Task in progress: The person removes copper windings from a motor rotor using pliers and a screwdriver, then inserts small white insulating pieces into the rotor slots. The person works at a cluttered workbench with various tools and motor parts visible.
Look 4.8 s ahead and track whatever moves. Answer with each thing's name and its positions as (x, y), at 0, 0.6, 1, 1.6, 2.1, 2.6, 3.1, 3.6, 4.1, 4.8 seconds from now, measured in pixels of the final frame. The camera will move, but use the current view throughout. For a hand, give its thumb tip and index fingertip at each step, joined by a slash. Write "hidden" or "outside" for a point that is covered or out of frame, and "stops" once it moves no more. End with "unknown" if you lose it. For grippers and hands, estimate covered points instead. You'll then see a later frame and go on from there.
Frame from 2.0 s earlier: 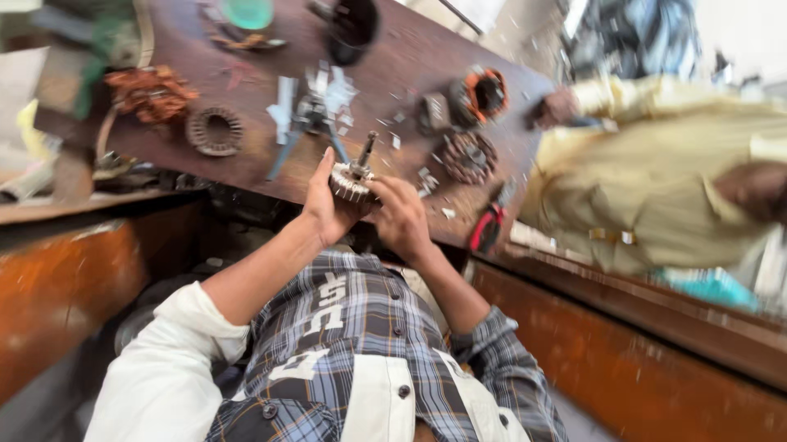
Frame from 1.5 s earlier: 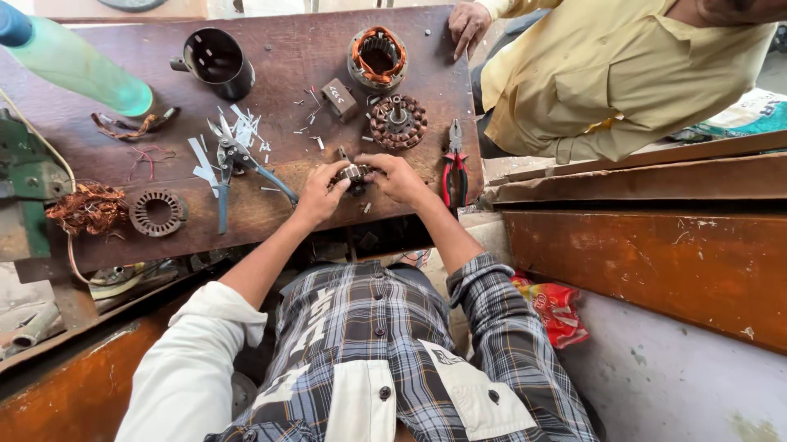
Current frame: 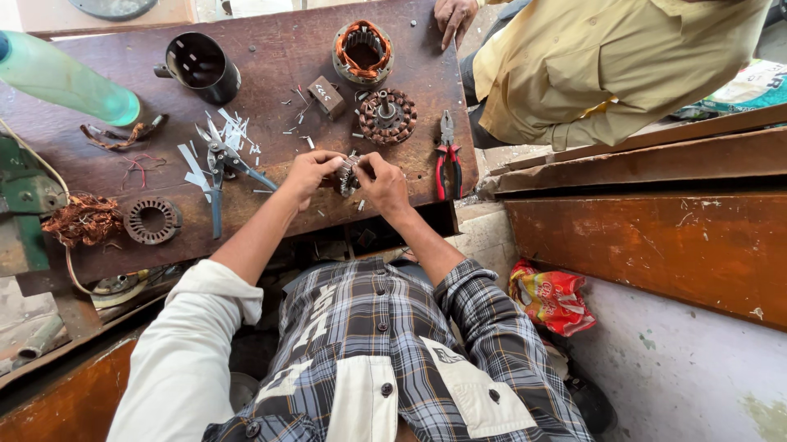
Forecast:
slotted metal motor rotor with shaft: (347, 176) (352, 161) (350, 174) (348, 172) (348, 171) (344, 171) (361, 170) (356, 168) (342, 172) (320, 164)
red and black handled pliers: (446, 152) (446, 152) (446, 152) (446, 152) (446, 152) (443, 148) (409, 212) (377, 218) (377, 218) (364, 217)
left hand: (339, 161)/(345, 160) (348, 152)/(348, 154) (341, 152)/(342, 154) (340, 154)/(338, 165) (341, 158)/(339, 168) (335, 150)/(329, 156) (368, 194)/(354, 146) (371, 178)/(350, 147) (337, 149)/(332, 161) (336, 183)/(307, 141)
right hand: (355, 167)/(362, 162) (358, 164)/(364, 161) (358, 169)/(364, 166) (357, 169)/(363, 167) (354, 172)/(360, 167) (427, 183)/(456, 152) (415, 251)/(399, 220) (398, 257)/(372, 234) (388, 246)/(385, 240) (387, 252)/(369, 236)

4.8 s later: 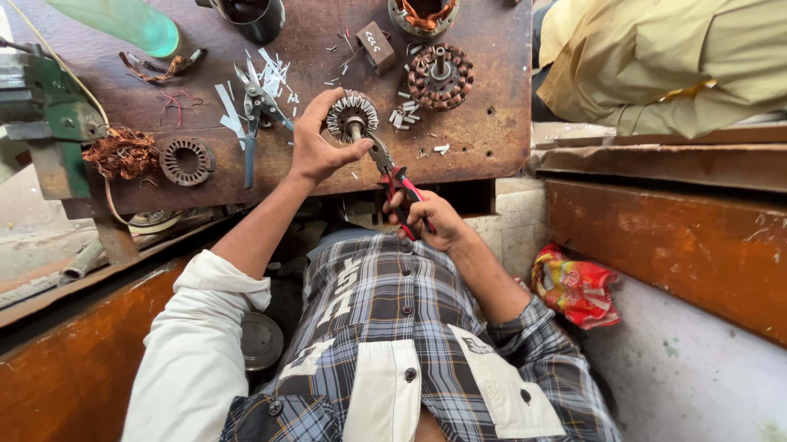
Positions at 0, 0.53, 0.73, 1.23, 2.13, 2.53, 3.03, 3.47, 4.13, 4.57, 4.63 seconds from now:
red and black handled pliers: (393, 179) (402, 171) (398, 177) (391, 178) (394, 173) (396, 174) (414, 156) (396, 170) stops
left hand: (367, 141)/(339, 91) (345, 116)/(326, 97) (354, 127)/(331, 92) (355, 141)/(330, 94) (366, 156)/(348, 91) (364, 167)/(357, 102) (352, 115)/(321, 93) (364, 149)/(337, 89) (359, 138)/(332, 91) (355, 144)/(334, 96) (342, 122)/(328, 97)
right hand: (414, 220)/(397, 201) (414, 214)/(387, 186) (419, 218)/(385, 193) (401, 220)/(395, 211) (409, 213)/(391, 200) (412, 209)/(397, 200) (407, 202)/(390, 175) (410, 211)/(385, 194) (411, 213)/(381, 184) (400, 207)/(393, 196) (401, 201)/(398, 189)

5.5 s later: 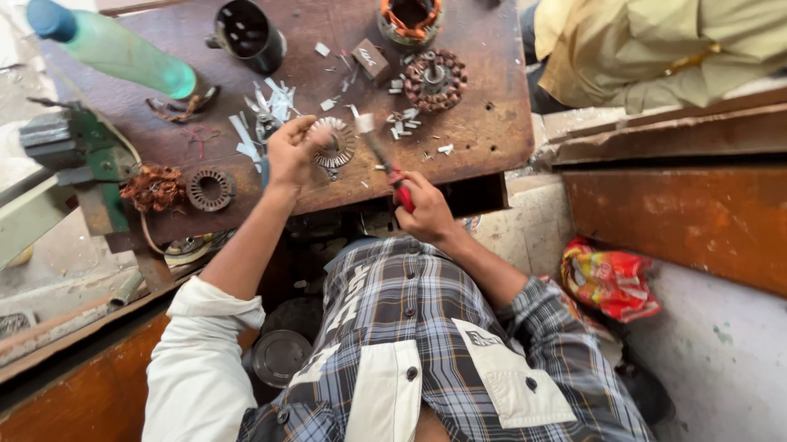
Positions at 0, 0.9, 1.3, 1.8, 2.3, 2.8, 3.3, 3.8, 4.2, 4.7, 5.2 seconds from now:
slotted metal motor rotor with shaft: (330, 142) (339, 149) (347, 147) (344, 150) (347, 148) (362, 155) (354, 150) (356, 146) (358, 143) (346, 128) (347, 129)
red and black handled pliers: (395, 176) (401, 170) (391, 175) (397, 179) (392, 172) (418, 166) (408, 179) (398, 183) (401, 181) (389, 178) (392, 180)
left hand: (331, 126)/(323, 114) (353, 152)/(331, 125) (370, 182)/(342, 116) (369, 167)/(320, 110) (377, 187)/(342, 115) (382, 167)/(351, 113) (370, 158)/(342, 120) (365, 139)/(341, 122) (369, 154)/(339, 108) (368, 166)/(312, 84) (369, 184)/(323, 84)
right hand: (403, 203)/(393, 185) (407, 205)/(397, 189) (404, 213)/(393, 205) (412, 207)/(402, 181) (406, 204)/(398, 192) (418, 204)/(407, 189) (418, 219)/(399, 202) (412, 219)/(391, 206) (411, 215)/(403, 207) (413, 221)/(384, 200) (417, 222)/(392, 205)

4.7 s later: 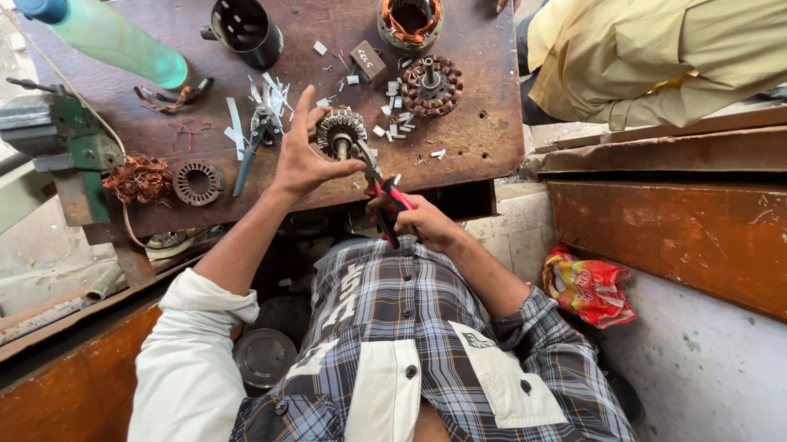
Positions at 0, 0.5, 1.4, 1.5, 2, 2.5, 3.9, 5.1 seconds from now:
slotted metal motor rotor with shaft: (341, 134) (343, 135) (341, 139) (343, 138) (335, 141) (336, 145) (340, 158) (330, 137)
red and black handled pliers: (380, 185) (383, 187) (382, 182) (384, 182) (384, 182) (396, 177) (395, 182) (391, 177)
left hand: (362, 172)/(309, 89) (362, 191)/(322, 90) (360, 198)/(331, 102) (361, 196)/(334, 99) (366, 174)/(296, 89) (345, 141)/(288, 104) (362, 168)/(327, 109) (351, 152)/(281, 104)
right hand: (403, 229)/(374, 207) (406, 230)/(382, 212) (405, 223)/(380, 203) (401, 220)/(383, 206) (404, 223)/(381, 195) (399, 205)/(389, 187) (404, 219)/(388, 197) (400, 220)/(383, 186)

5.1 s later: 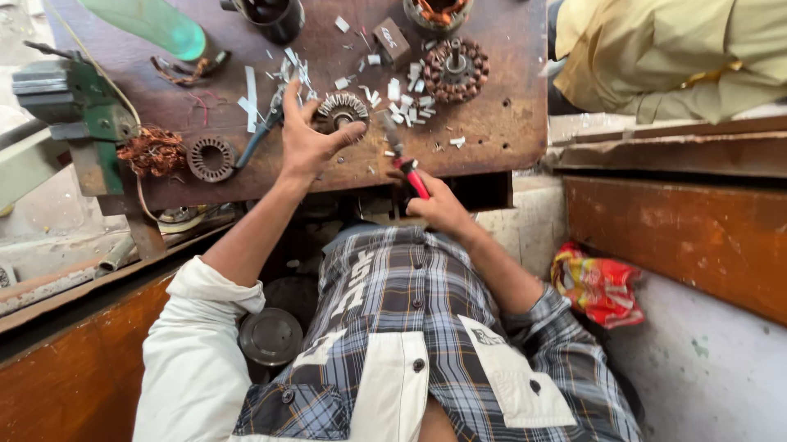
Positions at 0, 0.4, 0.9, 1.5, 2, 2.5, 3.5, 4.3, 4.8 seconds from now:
left hand: (363, 135)/(293, 80) (375, 181)/(329, 80) (374, 153)/(293, 67) (380, 184)/(346, 95) (375, 148)/(294, 70) (377, 179)/(329, 88) (385, 179)/(323, 83) (376, 167)/(307, 62) (364, 171)/(312, 61)
right hand: (411, 208)/(395, 172) (412, 206)/(390, 193) (412, 210)/(386, 182) (409, 209)/(391, 198) (410, 204)/(390, 179) (402, 200)/(384, 186) (404, 201)/(384, 187) (415, 207)/(385, 190) (408, 204)/(407, 202)

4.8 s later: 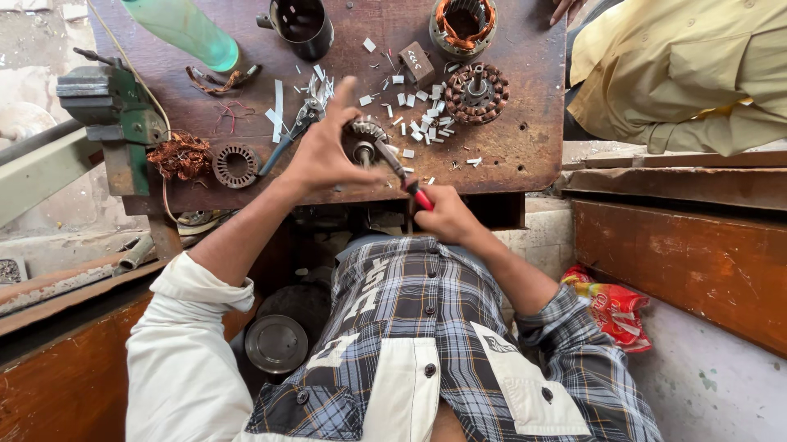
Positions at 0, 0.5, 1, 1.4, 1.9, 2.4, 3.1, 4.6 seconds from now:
slotted metal motor rotor with shaft: (364, 142) (366, 140) (363, 146) (371, 142) (361, 152) (361, 144) (367, 135) (365, 126)
red and black handled pliers: (409, 183) (408, 179) (420, 177) (410, 181) (417, 180) (429, 184) (408, 188) (416, 183)
left hand: (384, 180)/(342, 75) (390, 187)/(348, 82) (385, 162)/(331, 81) (387, 194)/(373, 85) (383, 163)/(354, 93) (375, 141)/(345, 105) (382, 169)/(350, 84) (389, 165)/(331, 65)
right hand: (422, 216)/(420, 214) (427, 219)/(401, 205) (426, 205)/(414, 173) (425, 220)/(402, 207) (429, 204)/(420, 186) (430, 215)/(415, 200) (420, 219)/(398, 208) (437, 220)/(413, 210)

